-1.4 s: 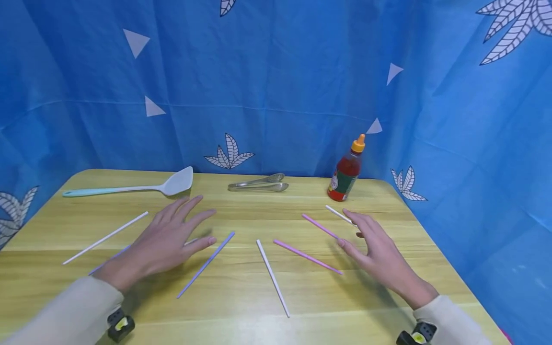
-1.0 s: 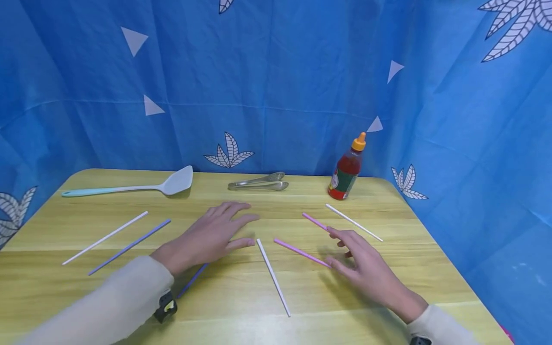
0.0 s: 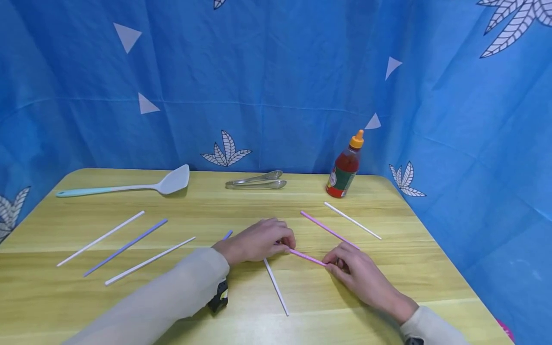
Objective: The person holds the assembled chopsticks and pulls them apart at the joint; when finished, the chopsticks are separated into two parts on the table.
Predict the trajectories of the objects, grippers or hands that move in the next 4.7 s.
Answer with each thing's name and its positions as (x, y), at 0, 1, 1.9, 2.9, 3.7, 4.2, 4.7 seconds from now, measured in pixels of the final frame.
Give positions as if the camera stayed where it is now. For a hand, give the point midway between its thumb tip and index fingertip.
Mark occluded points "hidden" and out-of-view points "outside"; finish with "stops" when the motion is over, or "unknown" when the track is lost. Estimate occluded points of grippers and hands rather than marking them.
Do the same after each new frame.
pink chopstick thick half: (291, 250) (265, 241) (233, 240) (212, 201) (219, 204) stops
pink chopstick thin half: (323, 264) (298, 245) (287, 236) (286, 203) (268, 205) stops
left hand: (293, 249) (268, 244) (234, 239) (213, 204) (221, 205) (220, 205) (204, 195)
right hand: (324, 264) (299, 244) (295, 237) (286, 204) (269, 205) stops

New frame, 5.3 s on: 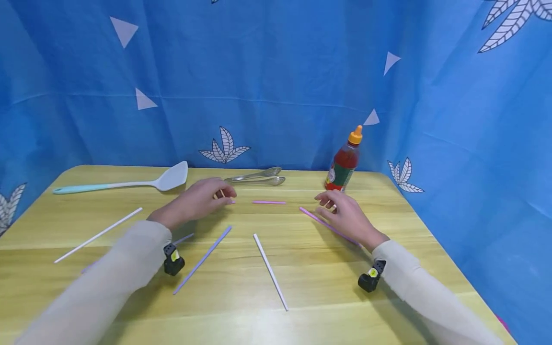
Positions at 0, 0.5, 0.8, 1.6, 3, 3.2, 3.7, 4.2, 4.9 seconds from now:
pink chopstick thick half: (314, 217) (314, 217) (317, 219) (313, 217) (207, 204) (212, 205) (216, 208) stops
pink chopstick thin half: (342, 236) (342, 236) (344, 233) (343, 224) (301, 210) (287, 207) (266, 210) stops
left hand: (237, 199) (297, 211) (314, 213) (309, 215) (209, 207) (211, 208) (217, 210) (218, 210) (222, 214)
right hand: (318, 204) (344, 223) (342, 232) (341, 224) (302, 211) (288, 209) (269, 210) stops

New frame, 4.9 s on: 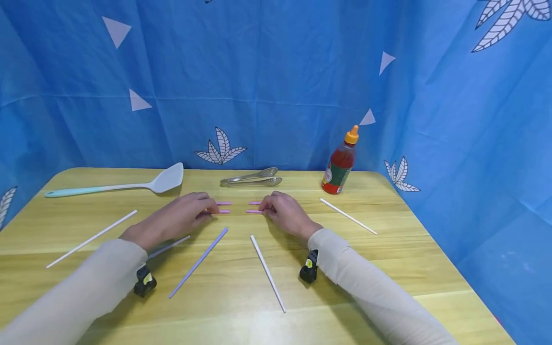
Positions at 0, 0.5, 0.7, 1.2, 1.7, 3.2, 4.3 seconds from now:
blue chopstick thick half: (215, 243) (213, 245) (210, 250) (213, 275) (207, 259) (199, 230) (211, 221)
blue chopstick thin half: (185, 279) (185, 280) (187, 285) (235, 311) (245, 275) (278, 221) (262, 219)
left hand: (218, 216) (220, 238) (222, 245) (217, 273) (213, 260) (205, 230) (213, 221)
right hand: (265, 211) (264, 212) (264, 212) (265, 211) (262, 205) (277, 222) (264, 219)

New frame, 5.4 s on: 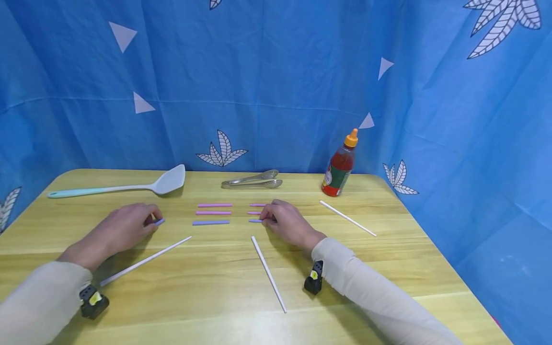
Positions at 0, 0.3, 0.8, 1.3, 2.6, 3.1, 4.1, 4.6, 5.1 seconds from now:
blue chopstick thick half: (156, 223) (160, 220) (172, 209) (205, 210) (210, 222) (210, 231) stops
blue chopstick thin half: hidden hidden (160, 256) (237, 234) (266, 226) (264, 231) stops
white chopstick thin half: (278, 293) (278, 293) (278, 293) (278, 293) (278, 293) (278, 293) (278, 293) (277, 293) (277, 269)
left hand: (165, 223) (170, 218) (185, 193) (201, 199) (211, 222) (211, 228) (226, 228) (258, 243) (253, 256)
right hand: (264, 221) (264, 221) (263, 215) (246, 221) (264, 224) (264, 228) (269, 231) (270, 267) (276, 266)

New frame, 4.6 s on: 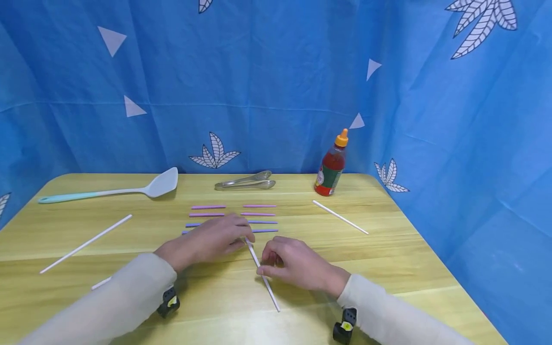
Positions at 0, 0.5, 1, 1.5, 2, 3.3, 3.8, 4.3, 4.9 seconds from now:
white chopstick thick half: (255, 257) (246, 259) (234, 254) (200, 237) (193, 235) (195, 244) stops
white chopstick thin half: (271, 292) (271, 268) (263, 253) (294, 237) (283, 232) (255, 240) stops
left hand: (251, 244) (246, 256) (237, 254) (200, 241) (191, 238) (194, 243) (195, 242) (196, 243) (188, 241)
right hand: (264, 267) (269, 266) (262, 254) (288, 238) (281, 233) (254, 240) stops

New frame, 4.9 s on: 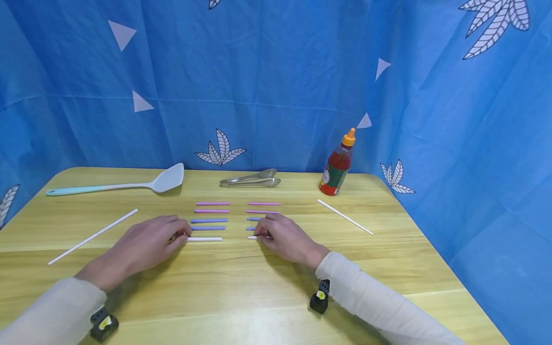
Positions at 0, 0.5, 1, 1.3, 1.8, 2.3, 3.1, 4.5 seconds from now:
white chopstick thick half: hidden (105, 281) (114, 275) (115, 276) hidden hidden (203, 242) (166, 237)
white chopstick thin half: hidden hidden (151, 240) (151, 239) (157, 237) (203, 241) (240, 238) hidden
left hand: (193, 236) (169, 237) (157, 241) (157, 243) (155, 242) (198, 244) (211, 244) (167, 243)
right hand: (259, 237) (259, 237) (259, 237) (259, 237) (259, 233) (238, 233) (253, 238) unknown

